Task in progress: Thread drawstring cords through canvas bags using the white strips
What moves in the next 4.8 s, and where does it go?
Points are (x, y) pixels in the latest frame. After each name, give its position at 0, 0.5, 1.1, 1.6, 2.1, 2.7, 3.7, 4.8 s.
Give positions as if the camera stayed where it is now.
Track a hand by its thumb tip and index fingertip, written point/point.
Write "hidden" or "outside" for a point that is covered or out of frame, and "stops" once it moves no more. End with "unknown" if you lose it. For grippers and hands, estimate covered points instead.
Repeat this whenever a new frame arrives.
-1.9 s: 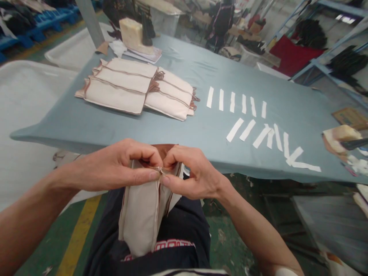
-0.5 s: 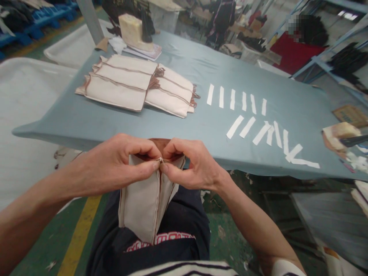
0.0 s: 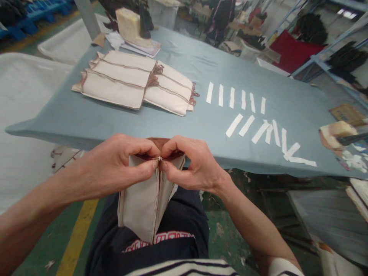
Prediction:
left hand: (155, 162)/(153, 173) (155, 164)/(155, 173) (155, 163)/(154, 173) (156, 162)/(146, 172) (153, 161)/(146, 172) (152, 159)/(150, 169) (146, 164)/(145, 170) (150, 165)/(149, 172)
right hand: (164, 162)/(167, 163) (165, 163)/(167, 166) (166, 162)/(168, 163) (165, 162)/(167, 162) (158, 159)/(164, 158) (159, 166)/(158, 169) (154, 175)/(154, 180) (136, 185)/(164, 180)

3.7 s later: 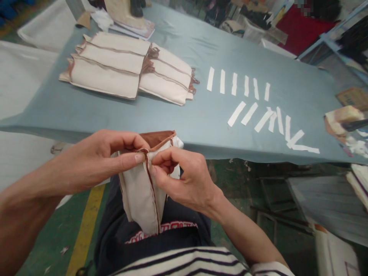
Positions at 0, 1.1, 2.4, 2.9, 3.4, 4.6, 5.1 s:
left hand: (144, 156)/(143, 163) (149, 158)/(148, 165) (143, 151)/(145, 164) (147, 151)/(140, 165) (147, 146)/(132, 167) (141, 156)/(135, 166) unknown
right hand: (153, 168)/(154, 173) (132, 179)/(164, 173) (141, 161)/(152, 156) (139, 162)/(156, 158) (148, 158)/(159, 155) (133, 171)/(161, 156) (141, 158)/(158, 159)

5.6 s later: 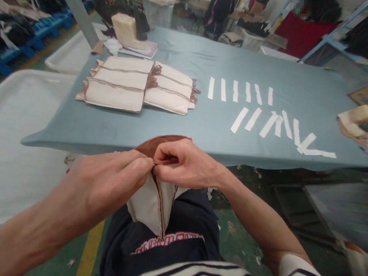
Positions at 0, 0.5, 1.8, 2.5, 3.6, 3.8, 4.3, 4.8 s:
cream canvas bag with brown lining: (156, 196) (157, 198) (149, 190) (157, 192) (143, 211) (146, 206) (158, 202) (165, 189)
left hand: (135, 169)/(142, 178) (139, 178)/(166, 163) (125, 140)/(114, 159) (145, 147)/(123, 166) (167, 153)/(140, 161) (167, 155)/(138, 165) (162, 158)/(147, 169) (153, 135)/(149, 160)
right hand: (158, 170)/(163, 172) (154, 171)/(166, 168) (178, 121)/(177, 153) (186, 126)/(175, 148) (155, 129)/(171, 154) (154, 136)/(169, 158) (147, 163)/(182, 166) (181, 147)/(193, 156)

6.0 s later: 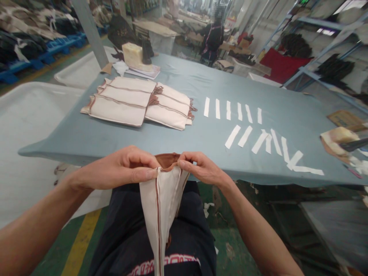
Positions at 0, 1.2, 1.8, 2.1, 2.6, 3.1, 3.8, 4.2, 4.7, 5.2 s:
cream canvas bag with brown lining: (162, 203) (146, 211) (145, 216) (145, 216) (144, 217) (146, 221) (148, 224) (149, 224) stops
left hand: (157, 178)/(153, 185) (145, 183)/(141, 194) (144, 187)/(138, 193) (147, 189)/(135, 193) (147, 192)/(135, 196) (144, 194)/(136, 196) (146, 195)/(136, 199) (145, 194)/(137, 196) (146, 191)/(134, 195) (146, 192)/(136, 198)
right hand: (173, 163)/(181, 171) (147, 183)/(156, 181) (146, 184)/(157, 181) (145, 185)/(159, 182) (135, 194)/(161, 187) (132, 203)/(161, 190) (138, 201)/(167, 189) (147, 188)/(166, 188) (138, 196)/(161, 190) (139, 194)/(164, 188)

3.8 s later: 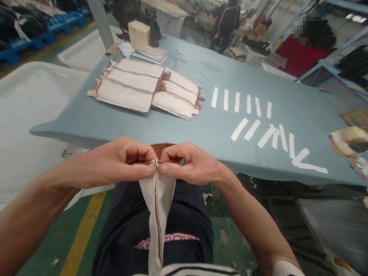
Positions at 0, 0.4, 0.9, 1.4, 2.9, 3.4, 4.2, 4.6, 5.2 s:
left hand: (155, 176)/(144, 179) (154, 174)/(145, 176) (155, 172)/(142, 175) (155, 172)/(145, 178) (163, 173)/(151, 186) (156, 176)/(149, 183) (153, 170)/(144, 184) (151, 168)/(148, 182) (161, 175)/(159, 189)
right hand: (149, 178)/(176, 171) (157, 169)/(175, 170) (149, 175)/(170, 172) (150, 173)/(172, 170) (157, 166)/(172, 171) (158, 164)/(171, 168) (160, 173)/(172, 172) (163, 165)/(160, 160) (170, 171)/(169, 180)

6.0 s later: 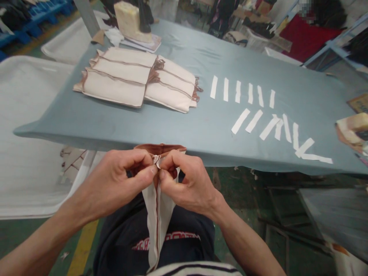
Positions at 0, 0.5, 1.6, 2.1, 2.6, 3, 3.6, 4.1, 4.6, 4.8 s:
cream canvas bag with brown lining: (158, 204) (162, 203) (164, 204) (163, 205) (164, 203) (166, 201) (167, 203) stops
left hand: (152, 168)/(144, 184) (159, 174)/(153, 191) (158, 165)/(158, 162) (154, 165)/(156, 174) (160, 165)/(157, 175) (162, 162)/(159, 161) (163, 165)/(162, 173) (167, 171)/(161, 174) (163, 169)/(164, 177) (164, 167)/(160, 172)
right hand: (163, 173)/(168, 179) (169, 169)/(167, 177) (173, 165)/(174, 175) (172, 167)/(170, 178) (170, 166)/(170, 170) (174, 162)/(170, 168) (175, 165)/(173, 173) (165, 169)/(170, 174) (174, 168)/(170, 172) (169, 167)/(170, 170)

